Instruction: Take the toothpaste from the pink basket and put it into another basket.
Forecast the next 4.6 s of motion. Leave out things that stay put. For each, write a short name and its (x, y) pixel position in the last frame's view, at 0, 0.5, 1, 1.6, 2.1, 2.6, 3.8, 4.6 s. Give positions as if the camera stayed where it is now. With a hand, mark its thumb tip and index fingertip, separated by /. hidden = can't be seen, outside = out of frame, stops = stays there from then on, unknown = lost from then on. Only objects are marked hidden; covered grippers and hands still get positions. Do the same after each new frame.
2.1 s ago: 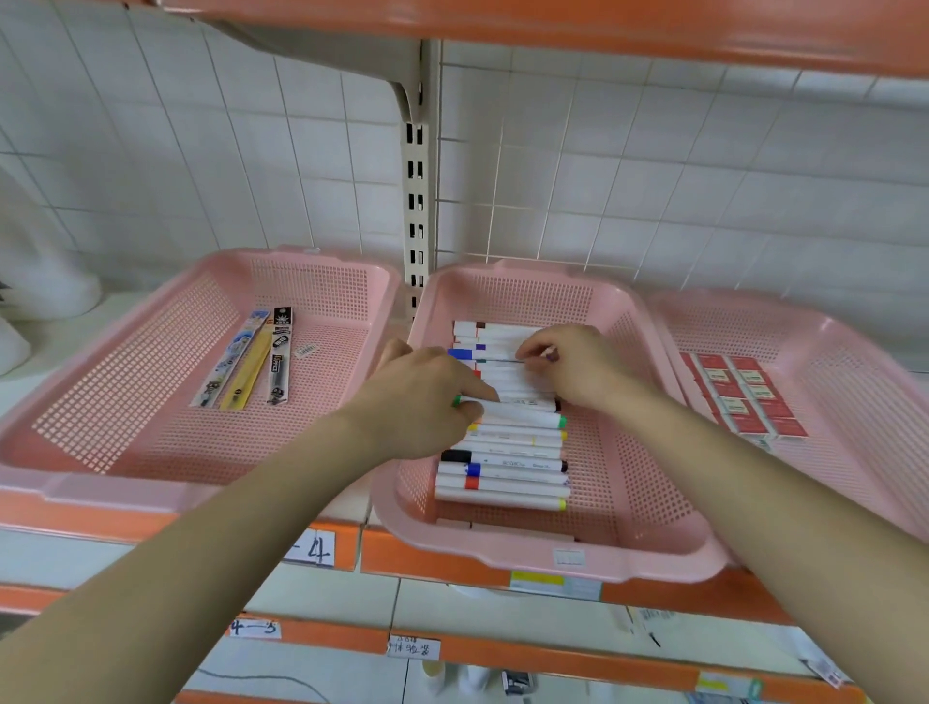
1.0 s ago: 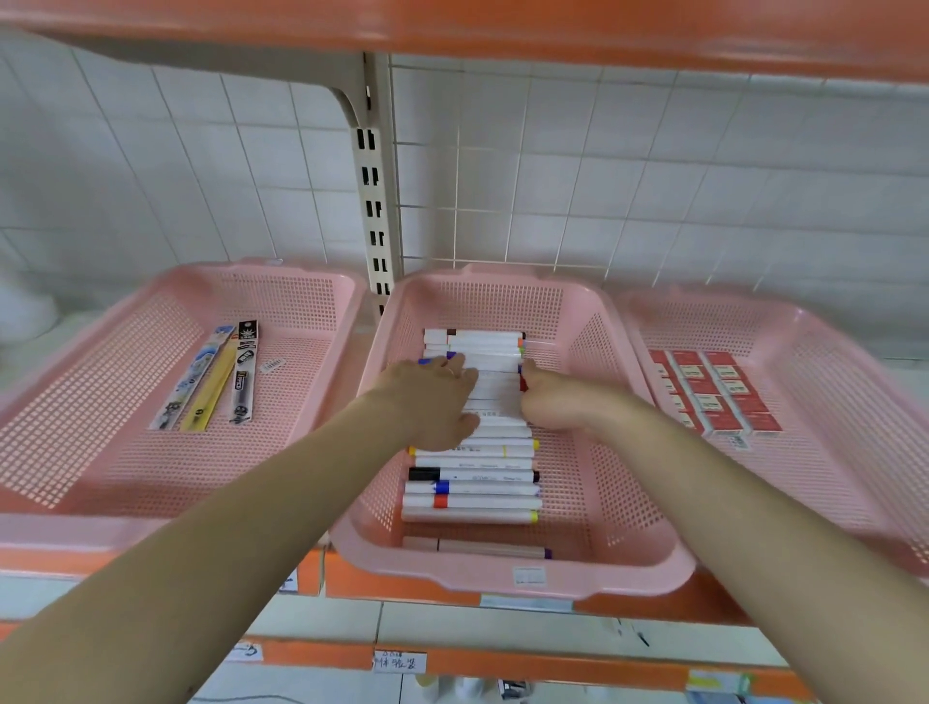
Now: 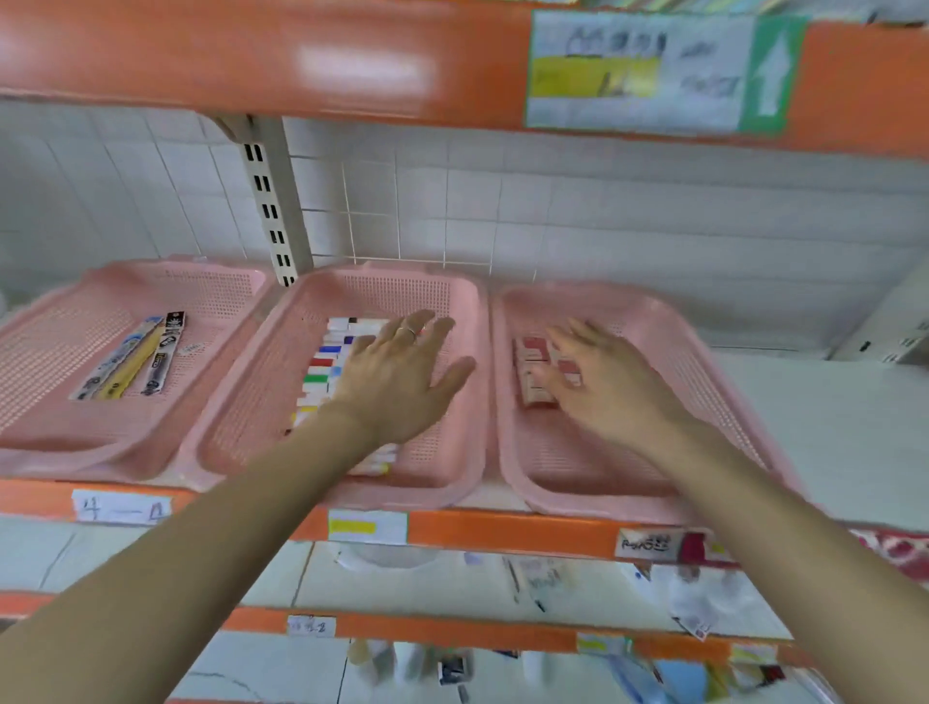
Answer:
left hand: (469, 359)/(449, 323) (808, 439)/(725, 384) (894, 419)/(837, 369) outside outside outside outside outside
right hand: (536, 365)/(547, 333) (868, 423)/(845, 371) outside outside outside outside outside outside

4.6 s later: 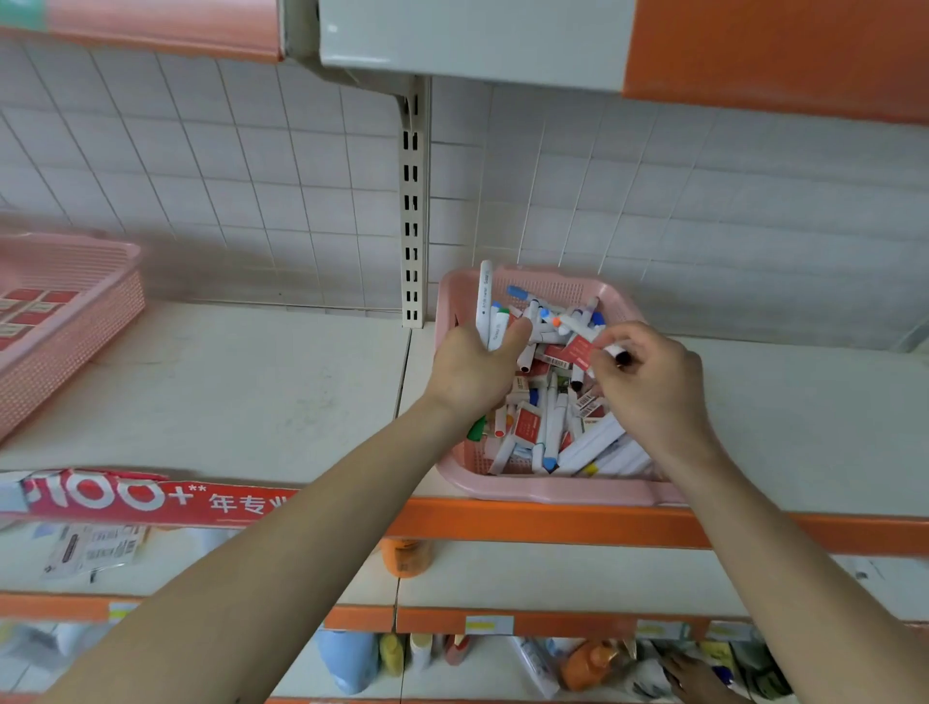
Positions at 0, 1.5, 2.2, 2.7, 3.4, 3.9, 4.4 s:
white marker with black end: (598, 343) outside outside outside outside outside hidden
white marker with green cap: (488, 375) outside outside outside outside outside outside
slim white pen: (483, 308) outside outside outside outside outside outside
left hand: (524, 319)/(503, 356) outside outside outside outside outside outside
right hand: (596, 355)/(587, 343) outside outside outside outside outside outside

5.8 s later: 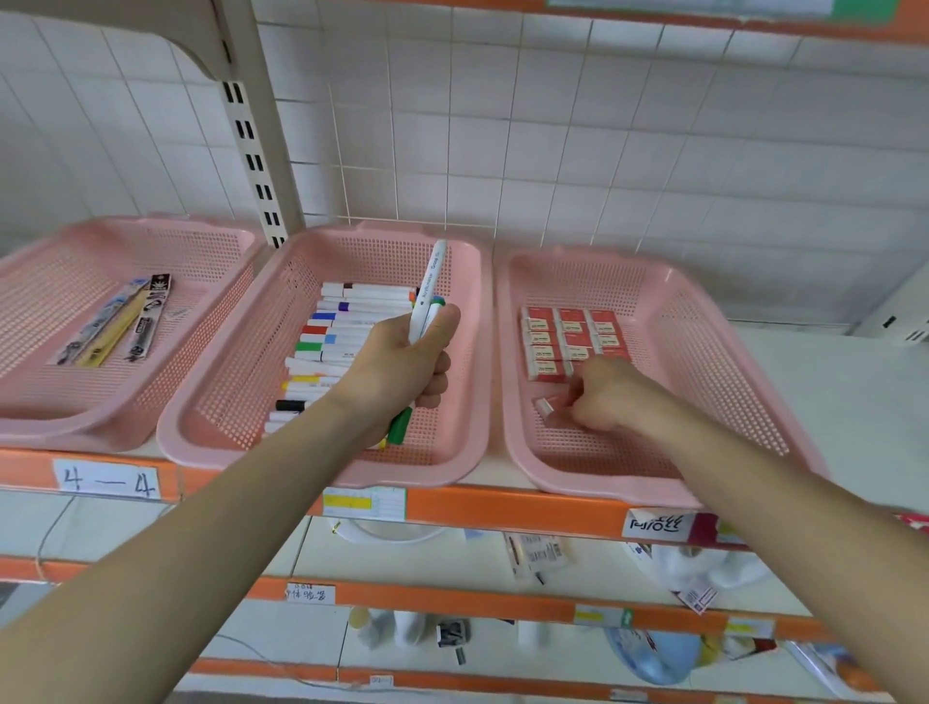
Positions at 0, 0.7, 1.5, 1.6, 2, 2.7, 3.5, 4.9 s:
small red and white eraser: (553, 408) (542, 380) stops
white marker with green cap: (415, 372) (414, 376) (326, 284) (333, 284) (318, 355) (321, 375) (312, 373) hidden
slim white pen: (427, 293) (426, 290) (180, 262) (177, 259) (204, 276) (254, 267) (331, 319) hidden
white marker with light blue end: hidden (438, 308) (190, 236) (189, 233) (220, 254) (263, 281) (203, 272) (331, 363)
left hand: (454, 307)/(431, 339) (431, 328)/(433, 343) (189, 244)/(210, 274) (188, 242)/(206, 268) (219, 261)/(227, 291) (251, 288)/(258, 318) (198, 280)/(199, 317) (298, 388)/(293, 378)
right hand: (548, 416)/(560, 402) (523, 310)/(534, 335) (389, 275)/(377, 274) (391, 278)/(382, 277) (373, 339)/(366, 338) (362, 369)/(379, 364) (383, 322)/(379, 312) (371, 387)/(374, 376)

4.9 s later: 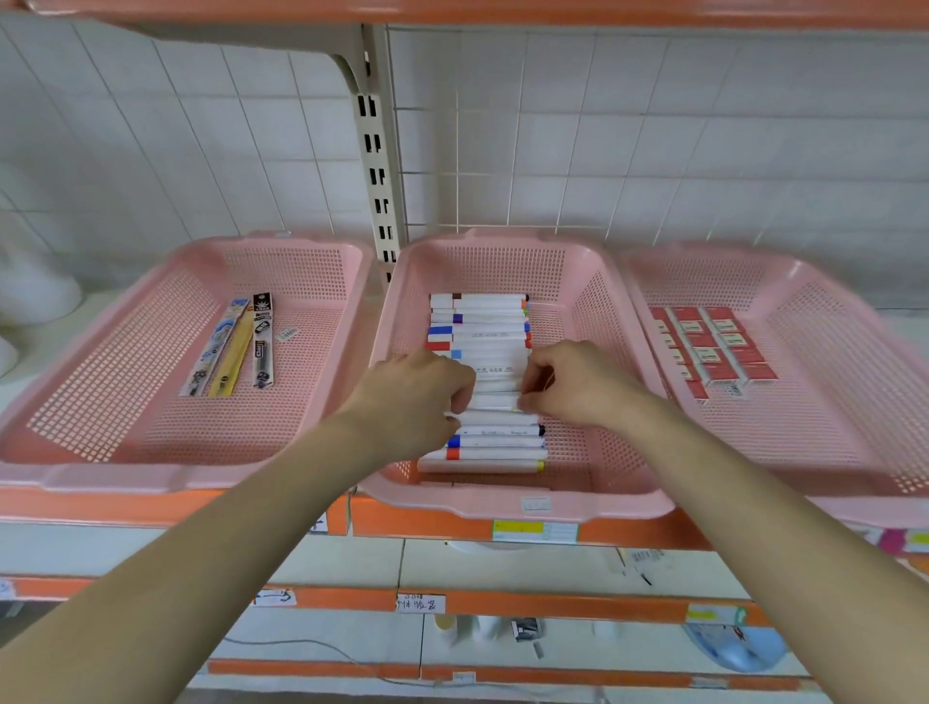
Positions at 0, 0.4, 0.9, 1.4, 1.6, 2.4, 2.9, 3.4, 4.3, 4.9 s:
left hand: (456, 412)/(457, 404) (468, 410)/(461, 370) (474, 410)/(467, 380) (495, 446)/(490, 381) (499, 447)/(482, 376) (497, 425)/(467, 367) (510, 383)/(467, 337) (707, 538)/(606, 419) outside outside
right hand: (519, 405)/(523, 394) (544, 376)/(531, 375) (541, 384)/(533, 378) (532, 411)/(522, 379) (526, 411)/(520, 369) (512, 407)/(522, 356) (571, 386)/(566, 330) (807, 492)/(782, 399) outside outside

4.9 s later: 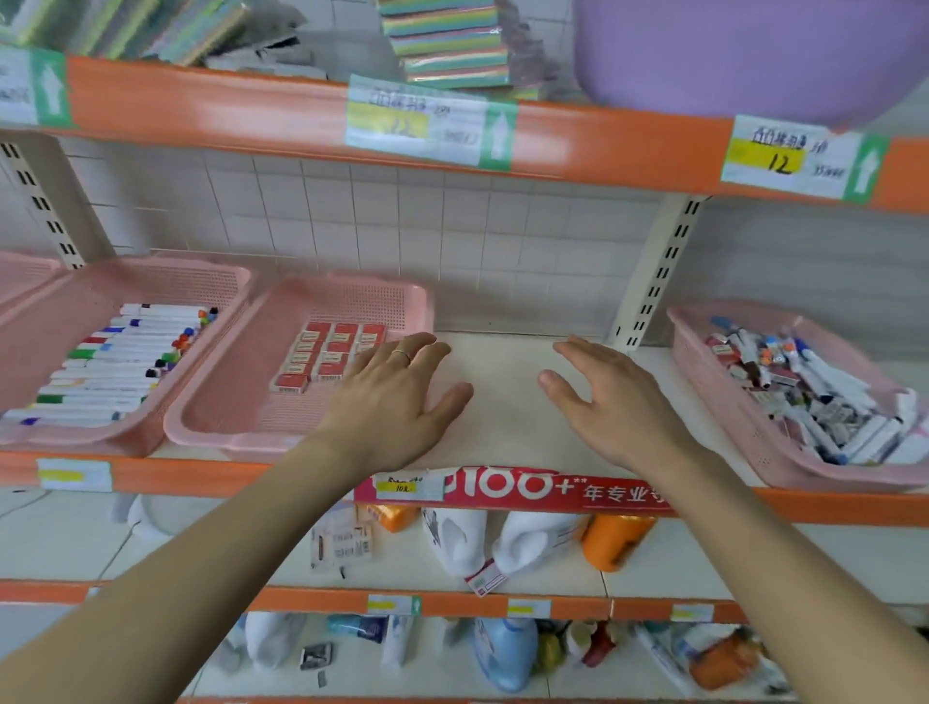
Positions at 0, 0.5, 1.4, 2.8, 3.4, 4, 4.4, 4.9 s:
white marker with blue end: hidden hidden hidden (796, 349) (818, 351) (824, 339) (832, 329) (813, 325)
purple-capped marker and grey marker pair: hidden hidden hidden hidden hidden (747, 343) (744, 324) (757, 300)
left hand: (465, 384)/(446, 347) (557, 380)/(530, 347) (795, 412)/(765, 384) (805, 410)/(757, 375) (767, 403)/(761, 386) (738, 382)/(724, 377) (749, 354)/(739, 345) (766, 311)/(764, 328)
right hand: (543, 371)/(555, 336) (636, 351)/(642, 325) (778, 384)/(759, 363) (825, 358)/(805, 356) (851, 356)/(847, 377) (860, 344)/(834, 358) (869, 340)/(839, 341) (843, 338)/(824, 324)

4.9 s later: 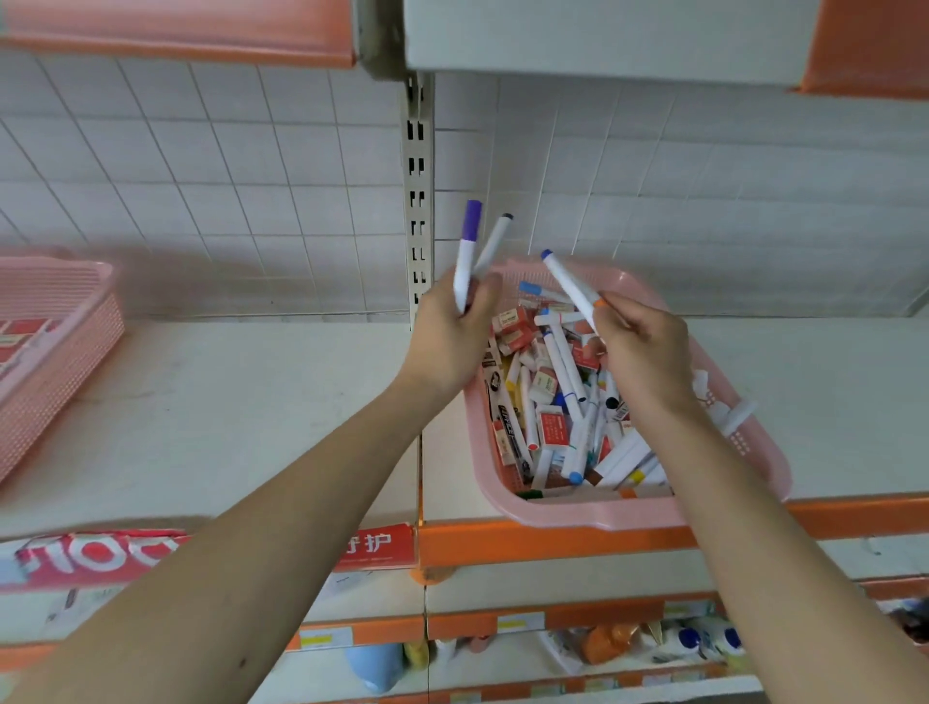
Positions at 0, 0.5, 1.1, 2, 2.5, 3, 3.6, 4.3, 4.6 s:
white marker with blue end: (573, 290) (272, 314) outside outside outside outside outside outside outside
white marker with orange band: (598, 302) (264, 321) outside outside outside outside outside outside outside
purple-capped marker and grey marker pair: (473, 261) (193, 287) outside outside outside outside outside outside outside
left hand: (491, 277)/(483, 303) (220, 303)/(238, 340) outside outside outside outside outside outside outside
right hand: (606, 308)/(589, 288) (313, 328)/(306, 299) outside outside outside outside outside outside outside

